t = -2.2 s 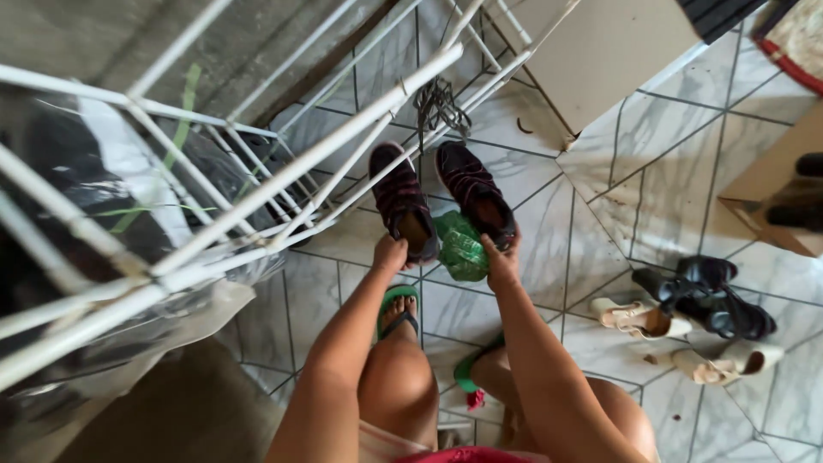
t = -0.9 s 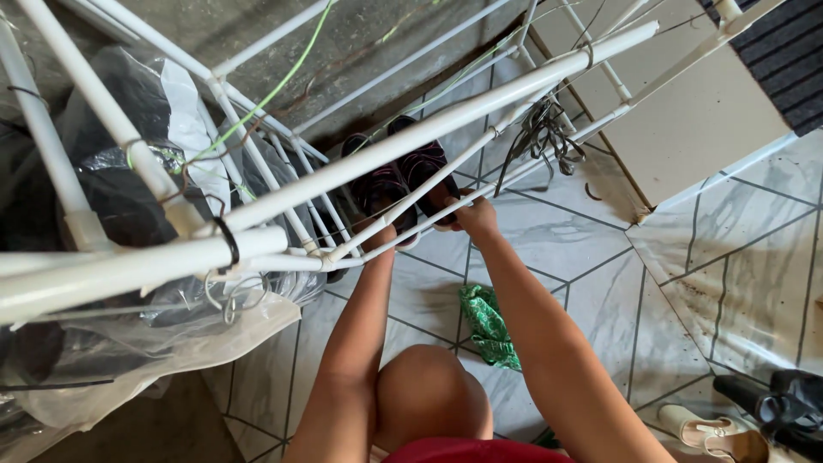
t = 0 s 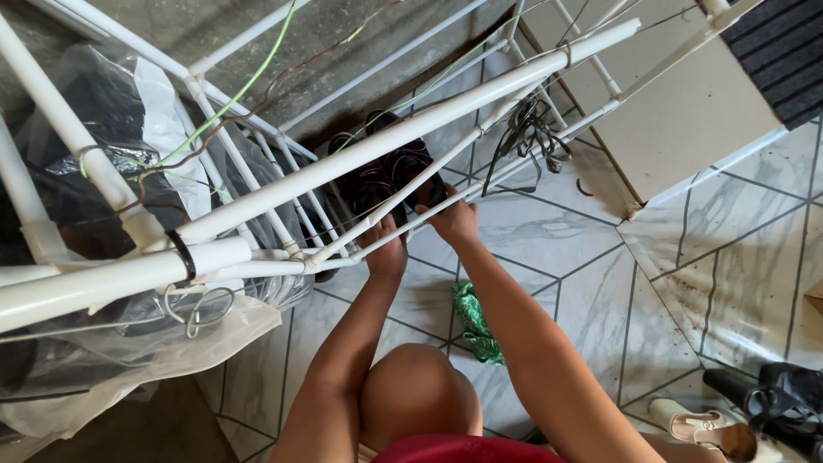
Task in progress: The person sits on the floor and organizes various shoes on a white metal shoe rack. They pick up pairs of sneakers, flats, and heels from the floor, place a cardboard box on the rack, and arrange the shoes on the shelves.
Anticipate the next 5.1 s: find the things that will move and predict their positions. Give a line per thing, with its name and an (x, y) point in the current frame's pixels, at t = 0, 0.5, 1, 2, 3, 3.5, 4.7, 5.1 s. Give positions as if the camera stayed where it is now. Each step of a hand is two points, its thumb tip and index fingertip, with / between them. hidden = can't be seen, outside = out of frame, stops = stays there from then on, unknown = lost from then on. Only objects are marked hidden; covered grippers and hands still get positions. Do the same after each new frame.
dark sneaker with pink stripes: (364, 184) (371, 181) (358, 269) stops
dark sneaker with pink stripes: (406, 162) (414, 169) (402, 253) stops
cream knit sneaker: hidden hidden hidden outside outside (733, 448) (445, 225) (443, 221)
cream knit sneaker: hidden hidden hidden outside outside outside (506, 207) (498, 198)
left hand: (407, 230)/(390, 219) (421, 244)/(395, 214) (579, 369)/(615, 363) outside outside outside (477, 275)/(472, 261) (470, 255)/(475, 250)
right hand: (416, 211)/(447, 183) (426, 222)/(459, 187) (592, 390)/(621, 345) outside outside outside (530, 255)/(528, 236) (530, 247)/(532, 226)

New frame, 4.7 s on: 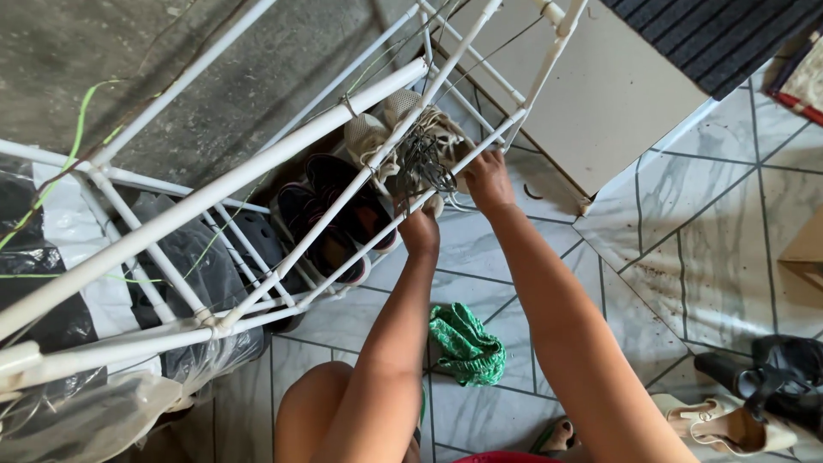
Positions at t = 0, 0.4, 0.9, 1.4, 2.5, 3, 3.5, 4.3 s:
black patent pump: outside outside outside outside outside outside outside (689, 258)
black patent pump: outside outside outside outside outside outside outside (740, 269)
left hand: (428, 206)/(419, 192) (416, 185)/(420, 182) (440, 216)/(410, 198) (432, 224)/(404, 211) (662, 322)/(673, 314) (767, 345)/(781, 339) outside (706, 319)/(729, 314)
right hand: (468, 175)/(461, 155) (467, 168)/(463, 146) (445, 202)/(458, 179) (434, 184)/(431, 187) (670, 310)/(680, 300) outside outside outside

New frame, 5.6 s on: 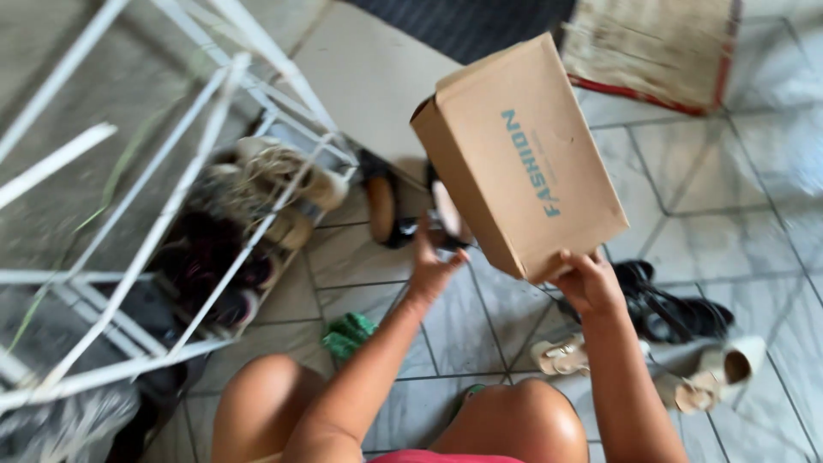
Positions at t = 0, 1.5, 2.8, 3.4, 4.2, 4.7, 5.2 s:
cream knit sneaker: (255, 208) (249, 210) (296, 247) (315, 333) (299, 310) stops
cream knit sneaker: (291, 171) (287, 180) (334, 236) (359, 329) (339, 309) (337, 303) (337, 302)
black patent pump: (446, 210) (390, 222) stops
brown cardboard shoe box: (521, 157) (435, 283) (449, 207) (335, 239) (229, 186) (224, 192) (206, 181)
left hand: (462, 255)/(424, 210) (301, 223)/(298, 211) (357, 280)/(347, 263) (383, 367)/(363, 339) (358, 357)/(343, 328) stops
right hand: (566, 255)/(566, 234) (516, 277)/(506, 267) (555, 211)/(542, 200) (426, 192)/(440, 194) (340, 171)/(350, 162) (345, 167)/(361, 160) (336, 155)/(359, 157)

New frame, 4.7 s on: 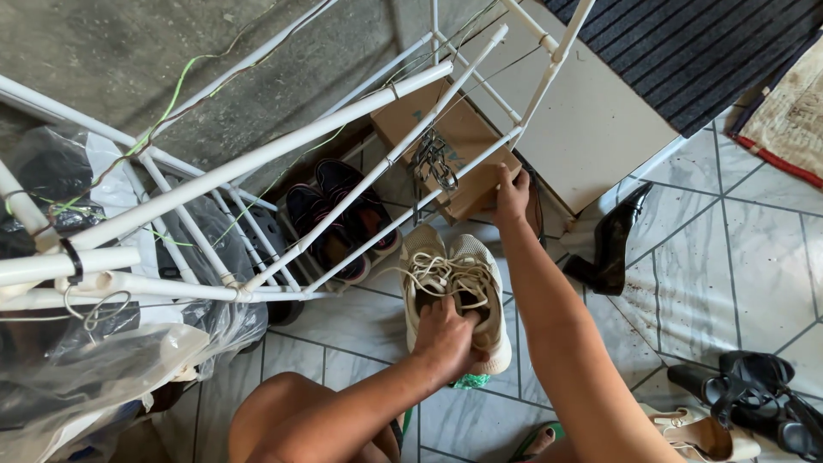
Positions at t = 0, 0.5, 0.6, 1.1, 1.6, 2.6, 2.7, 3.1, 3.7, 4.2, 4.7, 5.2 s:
cream knit sneaker: (427, 286) (429, 287) (431, 286) (444, 289) (442, 233) (424, 187) (410, 175) (396, 124) (391, 116) (402, 148) stops
cream knit sneaker: (478, 301) (481, 303) (481, 301) (500, 298) (513, 221) (491, 155) (483, 146) (460, 94) (450, 88) (390, 175) stops
brown cardboard shoe box: (446, 149) (445, 131) (446, 131) (411, 146) stops
left hand: (486, 361)/(471, 326) (487, 361)/(475, 327) (488, 360)/(476, 327) (508, 375)/(492, 337) (529, 325)/(506, 290) (468, 238)/(456, 219) (466, 230)/(453, 215) (450, 161)/(441, 152) (457, 157)/(431, 126) (444, 246)/(428, 220) (382, 289)/(352, 260) (475, 306)/(450, 278)
right hand: (504, 166)/(513, 165) (500, 151)/(509, 161) (497, 151)/(512, 165) (497, 199)/(500, 192) (577, 237)/(557, 239) (519, 188)/(523, 189) (515, 173)/(519, 178) (490, 116)/(505, 120) (483, 101)/(500, 108) (477, 167)/(485, 161) (442, 255)/(447, 254) (453, 305)/(457, 290)

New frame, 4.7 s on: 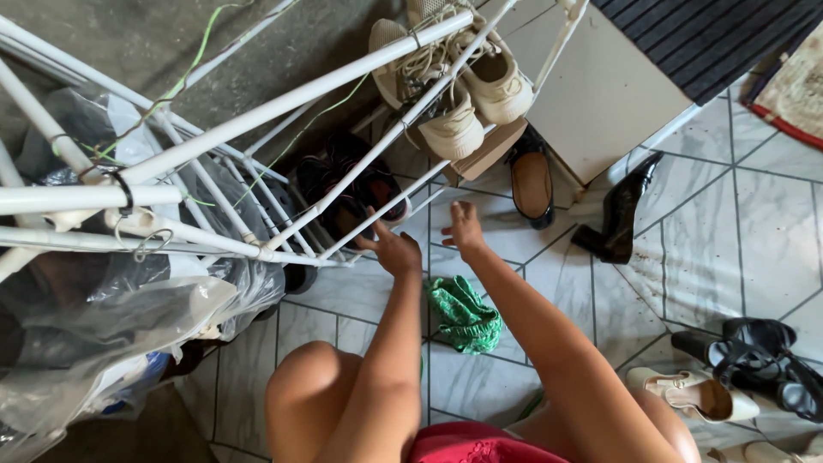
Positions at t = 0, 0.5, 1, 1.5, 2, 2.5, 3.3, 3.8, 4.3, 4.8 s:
white slingback heel: (692, 395) (692, 395) (692, 395) (692, 395) (736, 440) (749, 445) (758, 416) stops
white slingback heel: (759, 454) (759, 454) (759, 454) (759, 454) (781, 457) outside outside stops
left hand: (399, 238)/(368, 212) (492, 247)/(467, 220) (635, 356)/(652, 322) outside/(725, 438) (687, 452)/(688, 418) (715, 450)/(699, 426) outside outside outside (802, 426)/(797, 392)
right hand: (454, 203)/(458, 202) (467, 251)/(470, 237) (611, 350)/(614, 341) outside outside outside outside outside outside outside

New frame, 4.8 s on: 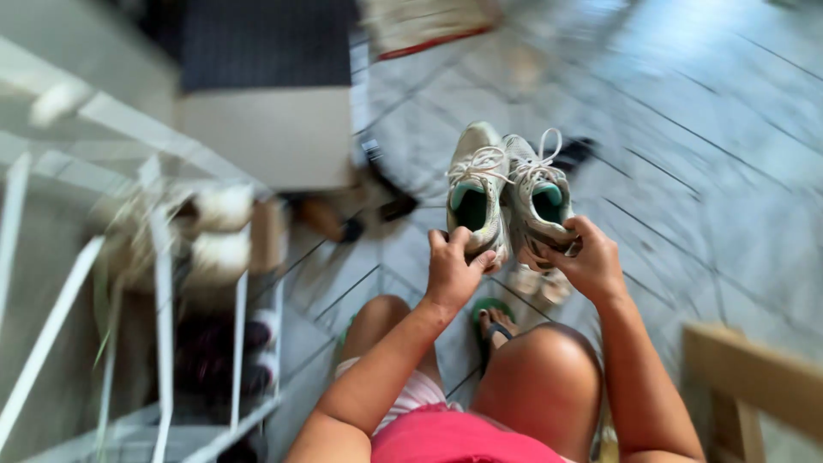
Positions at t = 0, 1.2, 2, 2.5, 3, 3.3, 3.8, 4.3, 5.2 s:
white sneaker with teal lining: (476, 190) outside (150, 448) (139, 454) stops
white sneaker with teal lining: (540, 199) (158, 438) (81, 459) outside (75, 455) stops
thin white rack rod: (165, 296) (165, 296) (165, 296) (165, 296) (190, 327) (196, 321) (196, 329) (204, 319) (196, 345)
left hand: (494, 257)/(473, 241) (269, 445)/outside (222, 420)/(191, 436) (220, 423)/(182, 443) (207, 421)/(163, 431) (178, 396)/(150, 402) (170, 387)/(139, 398) (141, 328)/(109, 320) (189, 269)/(161, 255)
right hand: (544, 250)/(564, 227) (276, 381)/(250, 360) (214, 388)/(185, 375) (213, 400)/(177, 388) (171, 316)/(161, 323) (188, 313)/(180, 312) (193, 314)/(176, 316) (192, 300)/(179, 309) (217, 204)/(234, 179)

